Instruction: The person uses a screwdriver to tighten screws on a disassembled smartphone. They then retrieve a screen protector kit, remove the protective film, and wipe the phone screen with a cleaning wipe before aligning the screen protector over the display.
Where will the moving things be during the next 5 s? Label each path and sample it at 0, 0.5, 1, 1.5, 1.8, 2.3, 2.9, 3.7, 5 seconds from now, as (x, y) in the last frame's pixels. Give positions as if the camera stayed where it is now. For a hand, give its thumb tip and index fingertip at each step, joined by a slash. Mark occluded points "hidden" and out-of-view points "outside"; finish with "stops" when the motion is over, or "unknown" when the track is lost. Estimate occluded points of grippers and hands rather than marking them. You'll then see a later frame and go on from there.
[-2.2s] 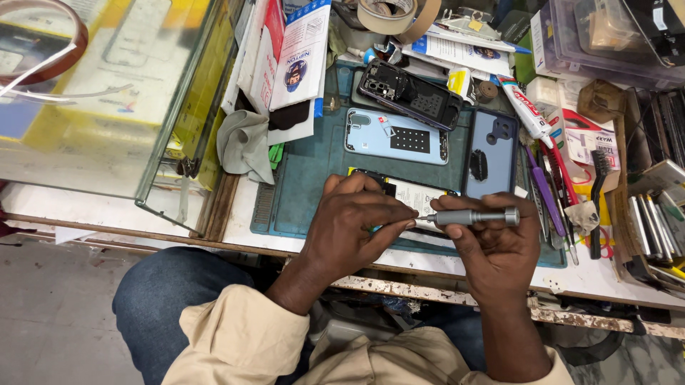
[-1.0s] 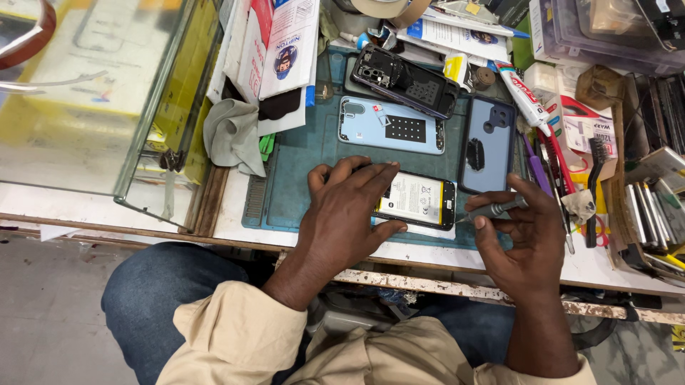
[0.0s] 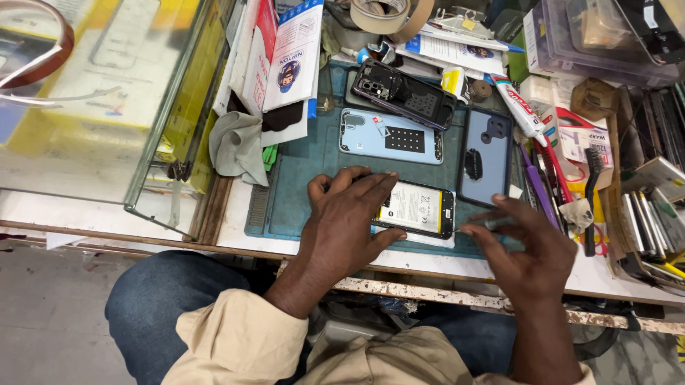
grey precision screwdriver: (495, 224) (493, 220) (566, 197) (523, 199) stops
left hand: (398, 238)/(394, 175) (401, 236)/(395, 173) (398, 237)/(393, 176) (401, 235)/(392, 175) (402, 235)/(392, 174) (400, 237)/(391, 175) outside/(438, 333) (373, 219)/(367, 151) (357, 236)/(352, 158)
right hand: (474, 229)/(501, 191) (478, 231)/(499, 195) (540, 198)/(593, 163) (482, 233)/(486, 211) (458, 247)/(454, 230) (436, 245)/(451, 192) (444, 244)/(463, 203) (418, 242)/(428, 173) (416, 244)/(418, 225)

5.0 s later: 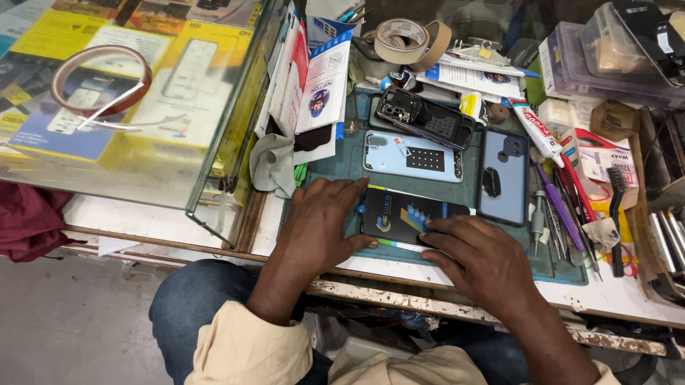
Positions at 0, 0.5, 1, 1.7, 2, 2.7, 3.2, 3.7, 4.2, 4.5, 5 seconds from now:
left hand: (370, 248)/(365, 176) (343, 212)/(346, 205) (344, 214)/(349, 206) (347, 207)/(346, 206) (350, 208)/(349, 207) (352, 209)/(346, 210) (357, 210)/(343, 214) (360, 209)/(349, 212) (365, 209)/(355, 211) (368, 212)/(358, 212) (381, 208)/(367, 213)
right hand: (426, 256)/(427, 237) (445, 254)/(459, 208) (438, 256)/(452, 213) (434, 259)/(457, 202) (439, 260)/(470, 195) (448, 256)/(462, 202) (448, 258)/(459, 205) (445, 257)/(458, 205) stops

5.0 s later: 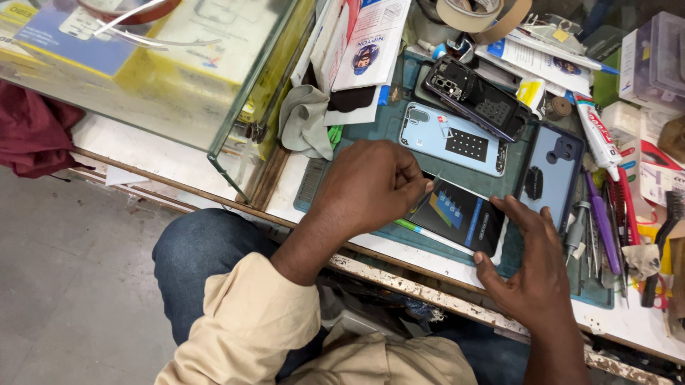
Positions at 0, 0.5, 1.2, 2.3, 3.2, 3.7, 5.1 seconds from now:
disassembled black smartphone: (449, 214) (456, 220) (457, 222) (448, 214) (436, 214) (432, 210) (465, 217)
printed protective film with blue tab: (453, 212) (460, 215) (465, 213) (437, 199) stops
left hand: (429, 189)/(411, 192) (463, 186)/(443, 187) (470, 180)/(453, 183) (347, 259)/(329, 248) (272, 264)/(264, 249) (197, 221)/(192, 212) (147, 301)/(32, 255)
right hand: (477, 254)/(510, 199) (477, 255)/(519, 196) (479, 257)/(531, 199) (391, 258)/(405, 194) (398, 255)/(404, 190) (412, 245)/(432, 176) (566, 277)/(569, 242)

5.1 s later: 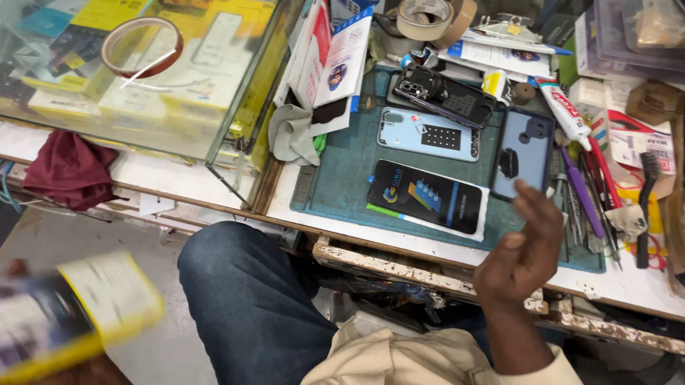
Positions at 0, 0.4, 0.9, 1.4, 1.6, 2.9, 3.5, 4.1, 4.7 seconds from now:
yellow and purple screen protector box: (73, 312) (343, 359) (350, 308) (334, 316) (339, 321) (338, 313) (330, 302) (341, 303) (205, 286)
white translucent sleeve: hidden hidden hidden hidden hidden hidden (452, 273) (439, 367) (450, 349)
black glass screen protector with gold lettering: hidden hidden hidden hidden hidden hidden (452, 273) (439, 367) (450, 349)
left hand: (157, 285)/(73, 253) (348, 384)/(366, 308) (389, 356)/(356, 257) (354, 354)/(359, 268) (357, 362)/(369, 273) (358, 353)/(379, 268) (351, 341)/(353, 249) (368, 342)/(364, 245) (196, 252)/(157, 205)
right hand: (512, 232)/(511, 202) (365, 375)/(350, 334) (378, 309)/(381, 282) (382, 323)/(371, 299) (381, 323)/(371, 303) (389, 325)/(397, 317) (530, 267)/(537, 257) (394, 304)/(399, 297) (419, 283)/(408, 264)

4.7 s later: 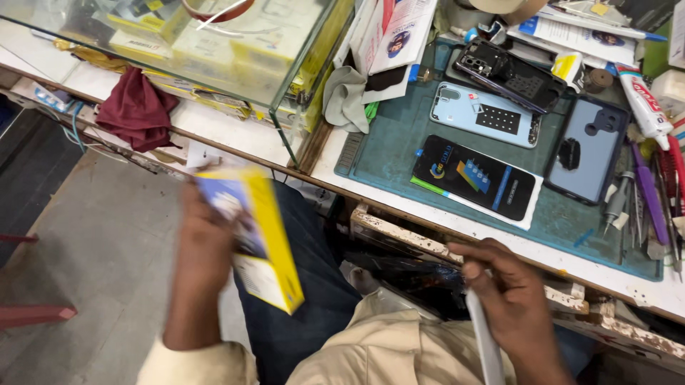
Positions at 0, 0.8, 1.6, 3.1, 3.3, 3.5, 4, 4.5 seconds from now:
yellow and purple screen protector box: (252, 237) (153, 135) (161, 91) hidden hidden hidden hidden hidden
white translucent sleeve: (484, 337) (495, 324) (493, 324) (430, 239) (433, 245) (440, 266) (406, 278) (367, 181)
black glass screen protector with gold lettering: (484, 337) (495, 324) (493, 324) (430, 239) (430, 220) (447, 218) (591, 220) (461, 183)
left hand: (248, 204)/(217, 155) (87, 156)/(87, 146) (116, 146)/(121, 134) (429, 222)/(434, 214) (436, 236)/(439, 228) (441, 257)/(444, 242) (416, 280)/(416, 266) (366, 183)/(377, 178)
right hand: (460, 267)/(450, 248) (492, 254)/(475, 245) (494, 252)/(476, 247) (434, 320)/(457, 249) (437, 300)/(457, 254) (451, 301)/(480, 265) (632, 188)/(637, 172) (436, 163)/(439, 141)

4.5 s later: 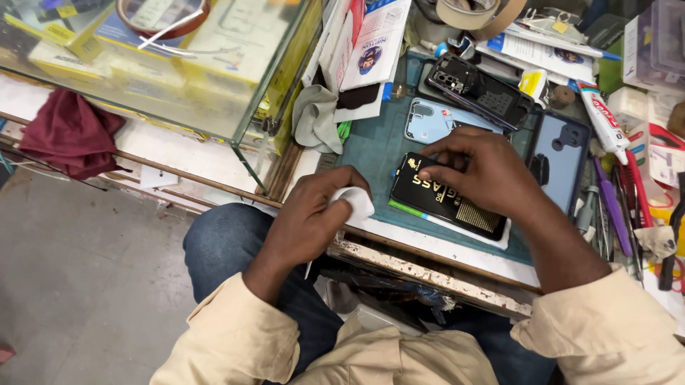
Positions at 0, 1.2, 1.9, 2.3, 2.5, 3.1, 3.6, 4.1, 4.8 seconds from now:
printed protective film with blue tab: hidden hidden hidden hidden hidden (452, 191) (454, 196) (461, 199) (524, 208)
white translucent sleeve: (351, 204) (368, 183) (368, 180) (366, 175) (366, 176) (374, 166) (384, 160) (412, 160) (578, 145)
black glass screen protector with gold lettering: (447, 198) (448, 192) (447, 191) (447, 192) (449, 186) (597, 195) (560, 229) (559, 227) (618, 234)
left hand: (350, 206)/(361, 200) (390, 180)/(395, 162) (385, 179)/(388, 165) (379, 174)/(388, 165) (381, 175)/(385, 167) (395, 172)/(388, 168) (397, 168)/(389, 160) (426, 172)/(421, 168) (558, 169)/(543, 152)
right hand: (421, 177)/(423, 153) (501, 246)/(506, 189) (497, 238)/(506, 185) (463, 218)/(471, 170) (464, 201)/(474, 160) (595, 224)/(631, 217) (564, 250)/(574, 235) (559, 244)/(546, 218) (607, 255)/(604, 229)

